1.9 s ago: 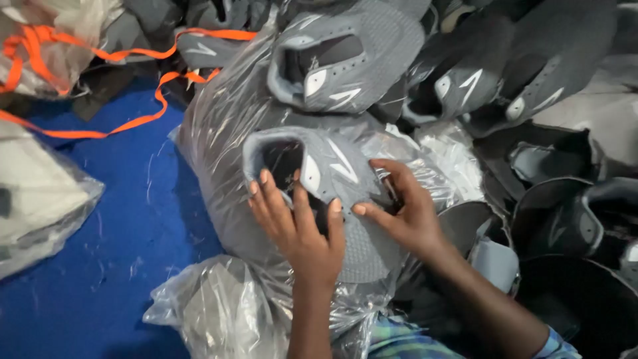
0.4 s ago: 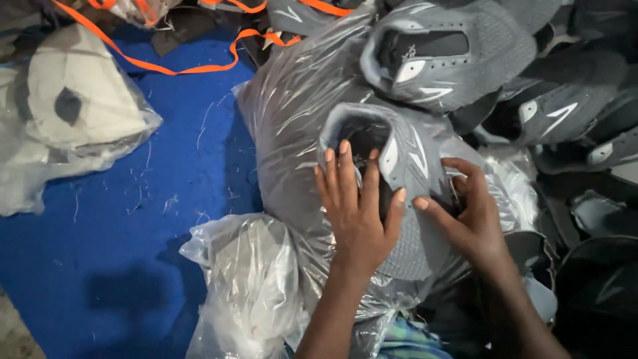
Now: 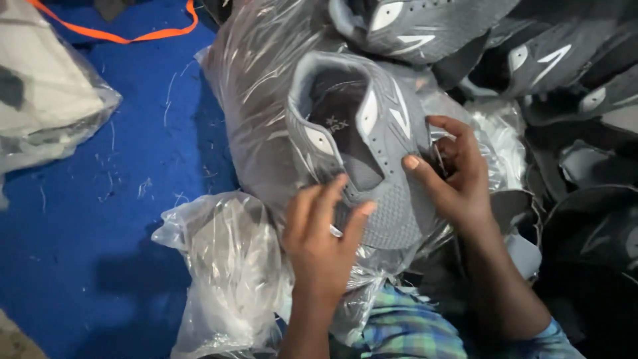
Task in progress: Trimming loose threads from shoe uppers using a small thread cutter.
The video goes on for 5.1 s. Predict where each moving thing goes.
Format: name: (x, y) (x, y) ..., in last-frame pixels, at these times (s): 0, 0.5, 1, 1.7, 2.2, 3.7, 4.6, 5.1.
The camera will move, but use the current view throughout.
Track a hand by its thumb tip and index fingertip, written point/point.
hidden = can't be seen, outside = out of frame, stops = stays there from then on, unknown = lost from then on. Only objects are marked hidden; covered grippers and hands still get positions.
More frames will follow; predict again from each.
grey shoe upper with white logo: (364, 150) (361, 144) (363, 147) (356, 140) (360, 151) (371, 144) (330, 149) (338, 169)
small thread cutter: (439, 160) (468, 175) (405, 195) (399, 184) (376, 191) (479, 132) hidden hidden
left hand: (366, 201)/(339, 176) (389, 174)/(370, 174) (379, 207)/(378, 204) (365, 225)/(368, 222) (359, 194)/(346, 187) (415, 223)/(399, 181) (395, 218)/(315, 190) (413, 237)/(365, 222)
right hand: (409, 161)/(431, 122) (437, 183)/(451, 147) (408, 212)/(409, 175) (390, 189)/(402, 176) (380, 199)/(378, 177) (441, 136)/(453, 117) (429, 172)/(404, 157) (401, 179)/(387, 161)

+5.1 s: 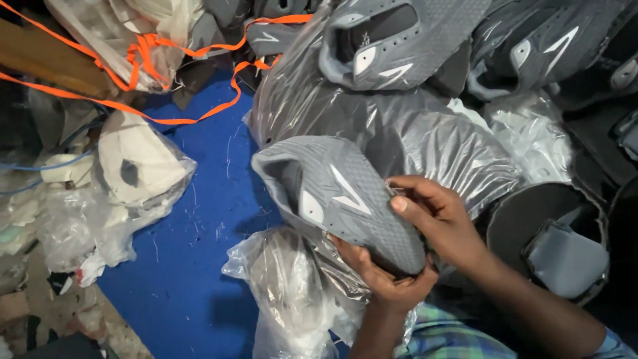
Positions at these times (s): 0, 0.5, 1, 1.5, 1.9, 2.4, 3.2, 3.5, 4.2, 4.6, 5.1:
grey shoe upper with white logo: (339, 202) (347, 197) (341, 202) (340, 203) (345, 202) (340, 186) (346, 183) (350, 186) (356, 193) (357, 190) (358, 185)
small thread cutter: hidden hidden (413, 215) (413, 211) (412, 207) (411, 203) (375, 208) (370, 213) (367, 211) (370, 213) (361, 218)
left hand: (428, 255)/(363, 248) (428, 254)/(380, 239) (420, 255)/(367, 240) (420, 258)/(368, 247) (421, 259)/(360, 249) (354, 255)/(338, 238) (359, 218)/(357, 206) (353, 212)/(351, 210) (253, 256)/(248, 244) (339, 216)/(341, 199) (340, 218)/(340, 212)
right hand: (397, 202)/(387, 186) (405, 195)/(397, 185) (403, 203)/(388, 193) (400, 206)/(390, 197) (422, 196)/(412, 191) (421, 211)/(411, 192) (385, 222)/(378, 194) (380, 226)/(376, 206) (376, 221)/(369, 206) (373, 224)/(371, 209) (368, 231)/(363, 210)

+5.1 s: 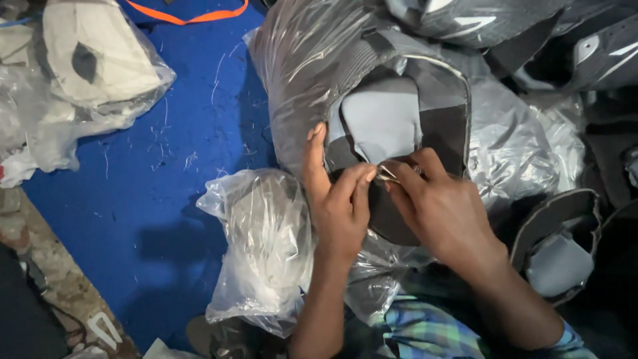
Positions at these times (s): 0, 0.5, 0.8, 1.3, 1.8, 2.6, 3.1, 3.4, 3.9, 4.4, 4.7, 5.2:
grey shoe upper with white logo: (397, 138) (395, 138) (394, 139) (393, 137) (391, 137) (386, 149) (399, 151) (402, 154) (403, 149) (399, 155) (400, 154) (407, 160)
small thread cutter: (388, 175) (385, 176) (386, 175) (384, 174) (386, 170) (383, 178) (353, 180) (349, 176) (360, 166) (371, 156) (373, 155) (523, 149)
left hand: (366, 169)/(366, 163) (360, 180)/(359, 178) (282, 190)/(288, 191) (339, 168)/(294, 144) (279, 164)/(283, 181) (307, 170)/(304, 172) (320, 172)/(316, 168) (325, 173)/(324, 171) (326, 177)/(325, 176) (320, 176)/(322, 162) (350, 175)/(353, 166) (354, 180)/(356, 186)
right hand: (392, 190)/(392, 167) (391, 187)/(394, 172) (391, 185)/(393, 170) (389, 185)/(389, 166) (389, 185)/(391, 166) (384, 193)/(386, 170) (357, 198)/(352, 168) (359, 199)/(360, 175) (352, 194)/(350, 167) (368, 169)/(370, 144) (376, 167)/(378, 139) (496, 160)/(512, 120)

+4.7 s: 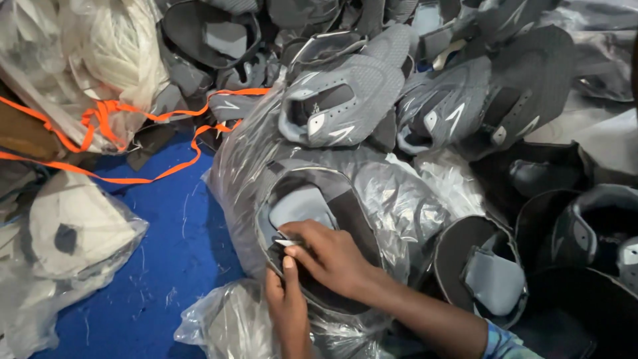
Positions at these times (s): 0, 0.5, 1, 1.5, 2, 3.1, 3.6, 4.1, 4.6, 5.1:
grey shoe upper with white logo: (317, 231) (334, 232) (334, 238) (337, 237) (336, 238) (264, 225) (283, 213) (281, 211) (277, 204) (302, 269)
small thread cutter: (286, 242) (388, 204) (412, 200) (437, 195) (412, 219) (366, 212) (368, 214) (368, 213) (363, 212) (381, 231)
left hand: (289, 261)/(292, 251) (296, 263)/(301, 267) (300, 261)/(306, 255) (303, 261)/(308, 255) (301, 263)/(307, 266) (255, 271)/(253, 246) (247, 257)/(268, 235) (283, 266)/(264, 213) (246, 248)/(273, 218) (259, 266)/(250, 253)
right hand: (291, 250)/(286, 229) (375, 217)/(375, 186) (502, 161)/(472, 171) (434, 179)/(420, 185) (406, 189)/(397, 193) (348, 223)/(338, 207) (349, 229)/(352, 214) (351, 223)/(348, 204) (347, 220)/(342, 200) (380, 222)/(354, 197)

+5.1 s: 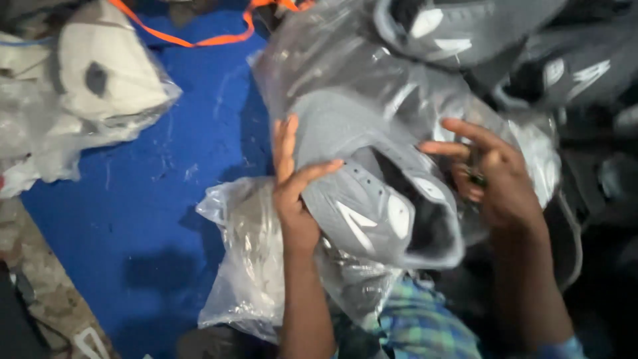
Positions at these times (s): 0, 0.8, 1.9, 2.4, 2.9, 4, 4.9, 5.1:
grey shoe upper with white logo: (374, 184) (357, 173) (293, 140) (282, 140) (348, 172) (356, 186) (246, 152) (278, 148)
small thread cutter: (474, 172) (439, 141) (399, 188) (439, 182) hidden (464, 155) (436, 155) (440, 151)
left hand: (326, 167)/(323, 150) (342, 224)/(352, 204) (291, 192)/(291, 167) (264, 189)/(270, 163) (255, 178)/(278, 154) (291, 218)/(296, 192) (208, 199)/(216, 173) (279, 206)/(292, 180)
right hand: (483, 160)/(450, 126) (421, 145)/(418, 122) (371, 196)/(370, 181) (409, 184)/(413, 180) (418, 175)/(402, 158) (436, 152)/(432, 124) (414, 157)/(414, 138) (414, 155)/(414, 136)

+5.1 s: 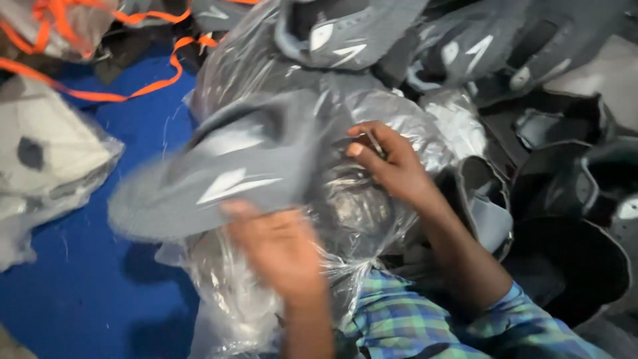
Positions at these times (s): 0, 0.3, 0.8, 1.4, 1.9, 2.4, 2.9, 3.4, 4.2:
small thread cutter: (375, 144) (377, 140) (378, 82) (349, 206) hidden hidden hidden (371, 145) (386, 150)
grey shoe upper with white logo: (344, 28) (344, 28) (373, 7) (327, 138) (229, 188) (235, 187) (242, 209) (281, 136) (291, 137)
left hand: (231, 225)/(241, 197) (491, 329)/(494, 266) (353, 227)/(357, 190) (254, 207)/(253, 168) (235, 227)/(149, 220) (244, 232)/(156, 223) (229, 247)/(161, 225) (280, 156)/(219, 126) (314, 173)/(247, 149)
right hand: (352, 151)/(350, 135) (355, 147)/(351, 138) (387, 36)/(388, 42) (322, 200)/(335, 203) (372, 167)/(365, 138) (306, 110)/(284, 85) (313, 112)/(291, 82) (347, 158)/(347, 110) (360, 164)/(360, 120)

